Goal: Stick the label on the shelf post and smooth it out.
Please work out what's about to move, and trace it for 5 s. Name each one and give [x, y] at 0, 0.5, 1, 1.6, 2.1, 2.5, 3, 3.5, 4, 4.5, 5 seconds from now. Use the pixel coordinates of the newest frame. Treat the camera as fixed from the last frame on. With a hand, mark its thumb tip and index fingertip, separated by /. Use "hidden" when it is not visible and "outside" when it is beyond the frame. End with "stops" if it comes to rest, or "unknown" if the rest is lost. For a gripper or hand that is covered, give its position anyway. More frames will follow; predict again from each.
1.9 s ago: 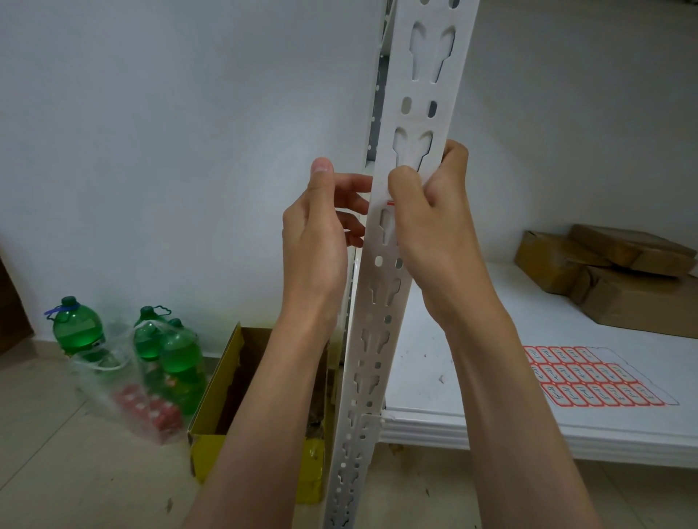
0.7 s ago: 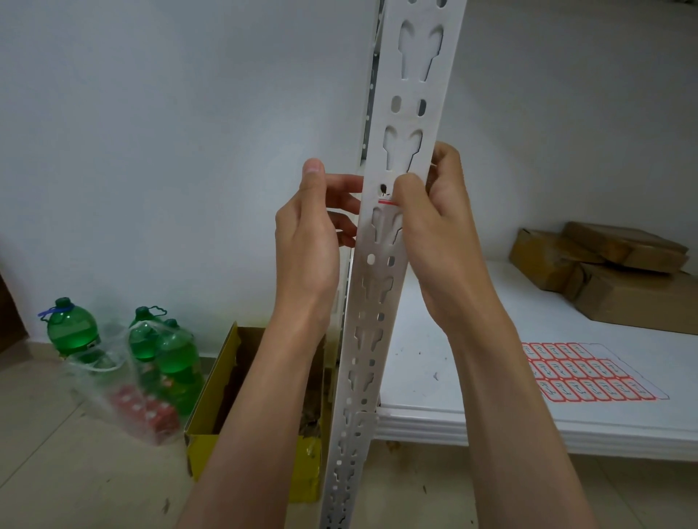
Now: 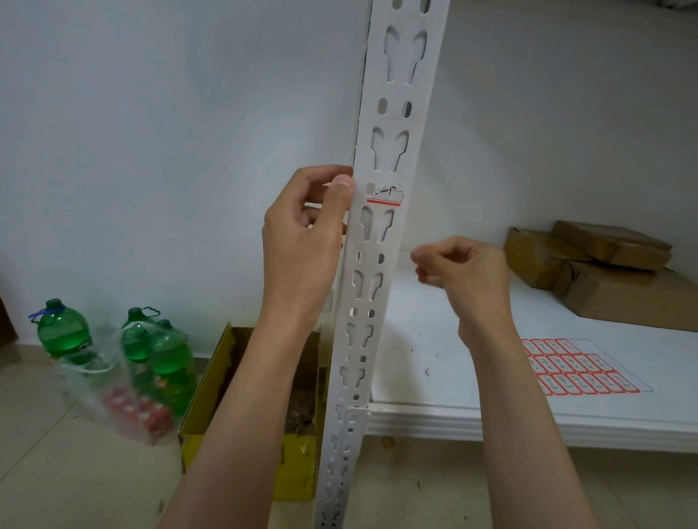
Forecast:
left hand: [338, 177]/[351, 173] [325, 181]/[357, 183] [326, 188]/[363, 187] [324, 186]/[358, 185] [324, 186]/[361, 185] [323, 186]/[357, 183] [322, 186]/[358, 186] [325, 190]/[357, 191] stops
right hand: [417, 255]/[418, 258] [437, 323]/[423, 322] [383, 170]/[409, 129] [361, 194]/[403, 136] [360, 186]/[407, 135] [358, 187]/[408, 132] [356, 188]/[404, 134] [360, 184]/[404, 136] [360, 184]/[400, 141] [353, 191]/[402, 136] [362, 181]/[402, 136]

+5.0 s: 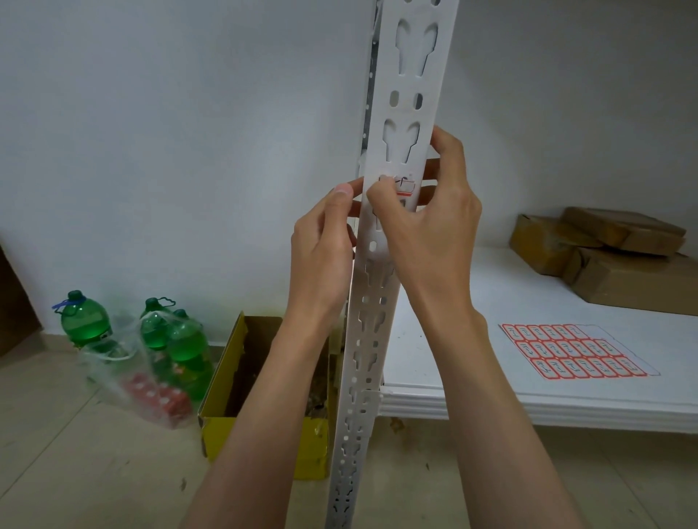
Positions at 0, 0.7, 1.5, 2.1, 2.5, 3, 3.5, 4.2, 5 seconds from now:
left hand: [337, 186]/[368, 184] [335, 184]/[370, 180] [337, 184]/[373, 179] [337, 183]/[373, 177] [338, 181]/[375, 176] [338, 183]/[375, 176] [338, 185]/[378, 181] [342, 187]/[374, 179] [397, 175]/[382, 173]
right hand: [374, 172]/[413, 127] [378, 173]/[413, 133] [391, 165]/[412, 129] [394, 163]/[411, 126] [399, 165]/[412, 128] [399, 164]/[410, 126] [400, 165]/[411, 127] [395, 163]/[408, 134] [416, 179]/[424, 169]

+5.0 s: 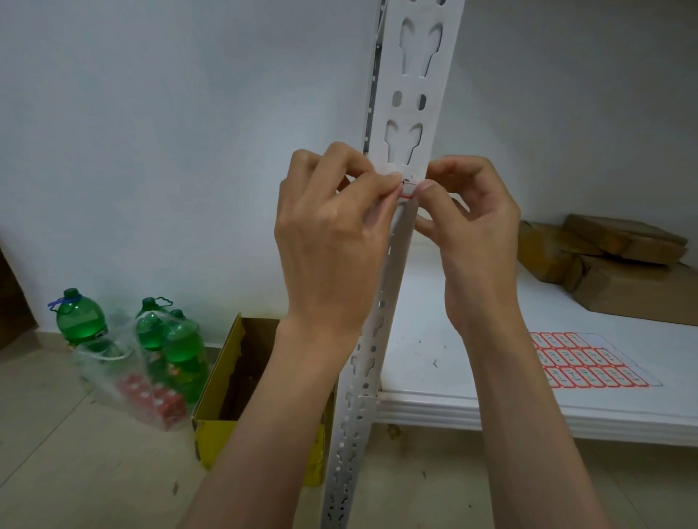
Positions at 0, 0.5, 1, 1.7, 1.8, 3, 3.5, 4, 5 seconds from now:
small transparent film piece: [407, 187] [407, 188] [401, 187] [392, 189] [391, 189] [396, 188] [391, 187] [396, 188] [469, 235]
left hand: [398, 176]/[383, 175] [396, 177]/[384, 181] [378, 206]/[369, 211] [379, 195]/[364, 203] [378, 195]/[363, 204] [381, 196]/[368, 198] [384, 193]/[373, 184] [388, 186]/[378, 187] [465, 223]/[449, 225]
right hand: [418, 181]/[425, 172] [426, 190]/[424, 181] [433, 193]/[426, 184] [412, 183]/[411, 181] [416, 180]/[411, 181] [415, 180]/[415, 186] [440, 188]/[449, 177] [439, 182]/[435, 181] [451, 240]/[445, 243]

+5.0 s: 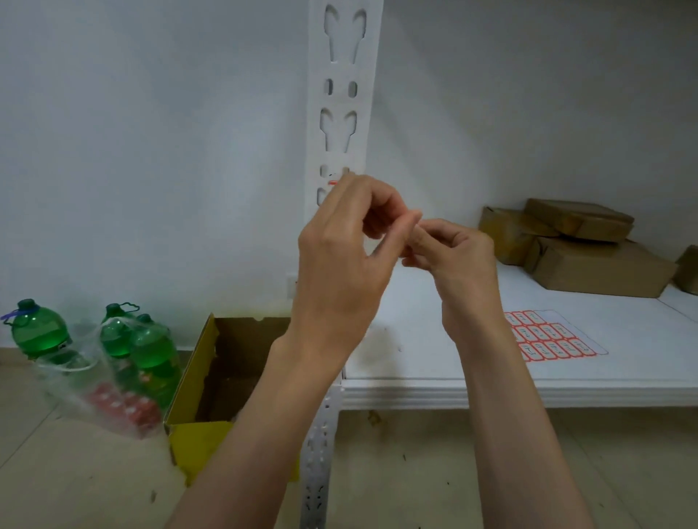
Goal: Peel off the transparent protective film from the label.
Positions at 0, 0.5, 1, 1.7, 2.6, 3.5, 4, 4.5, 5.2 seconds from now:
small transparent film piece: [417, 221] [429, 310] [418, 332] [413, 336] [413, 316] [418, 318] hidden hidden hidden
left hand: [407, 209]/[393, 212] [414, 302]/[428, 309] [411, 329]/[413, 331] [406, 334]/[404, 331] [408, 315]/[412, 315] [418, 314]/[412, 321] [406, 317]/[414, 318] [410, 332]/[420, 328] [419, 281]/[422, 296]
right hand: [404, 227]/[399, 231] [423, 315]/[421, 320] [417, 337]/[419, 337] [421, 335]/[420, 332] [424, 319]/[414, 318] [438, 313]/[425, 308] [444, 310]/[427, 308] [445, 304]/[437, 300] [441, 273]/[441, 272]

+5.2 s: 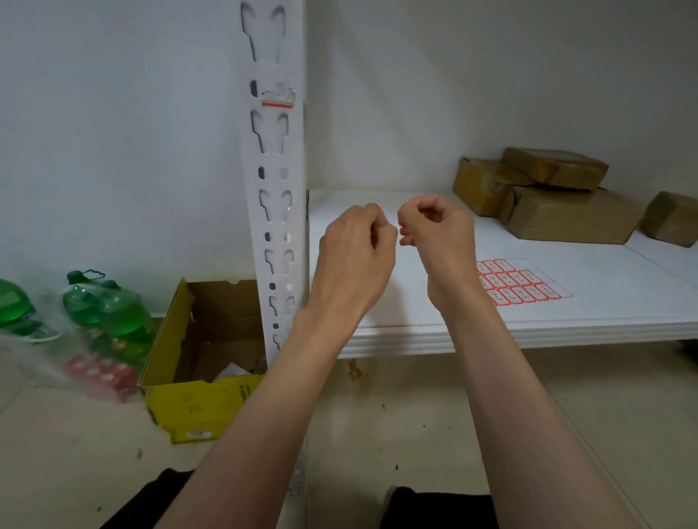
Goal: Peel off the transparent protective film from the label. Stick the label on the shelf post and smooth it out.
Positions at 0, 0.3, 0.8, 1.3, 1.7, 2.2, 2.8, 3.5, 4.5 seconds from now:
left hand: [377, 223]/[381, 239] [343, 151]/[354, 164] [273, 85]/[240, 34] [296, 72]/[258, 41] [286, 72]/[268, 47] [292, 78]/[268, 45] [289, 76]/[274, 51] [292, 87]/[272, 56] [291, 90]/[273, 56]
right hand: [402, 215]/[400, 213] [342, 174]/[341, 168] [317, 97]/[303, 73] [301, 97]/[279, 64] [302, 89]/[270, 71] [300, 84]/[268, 74] [296, 84]/[267, 74] [298, 84]/[270, 84] [302, 87]/[272, 87]

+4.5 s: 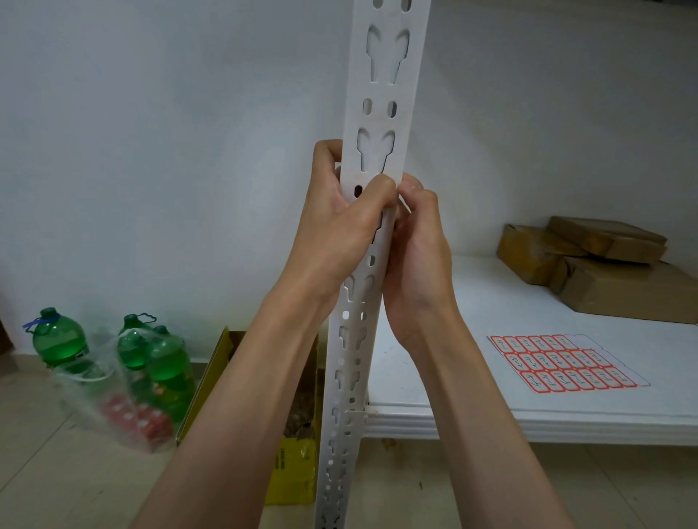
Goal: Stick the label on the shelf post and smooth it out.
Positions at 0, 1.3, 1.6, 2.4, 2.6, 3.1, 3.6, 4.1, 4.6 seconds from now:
left hand: [387, 192]/[372, 162] [389, 192]/[376, 165] [386, 194]/[374, 163] [390, 190]/[376, 163] [393, 191]/[374, 168] [395, 188]/[377, 164] [368, 194]/[358, 152] [333, 176]/[339, 159] [341, 181]/[333, 173]
right hand: [395, 187]/[362, 182] [392, 187]/[363, 185] [393, 188]/[363, 180] [393, 187]/[362, 184] [393, 188]/[362, 183] [389, 189]/[365, 190] [408, 191]/[375, 176] [390, 205]/[394, 188] [394, 198]/[397, 191]

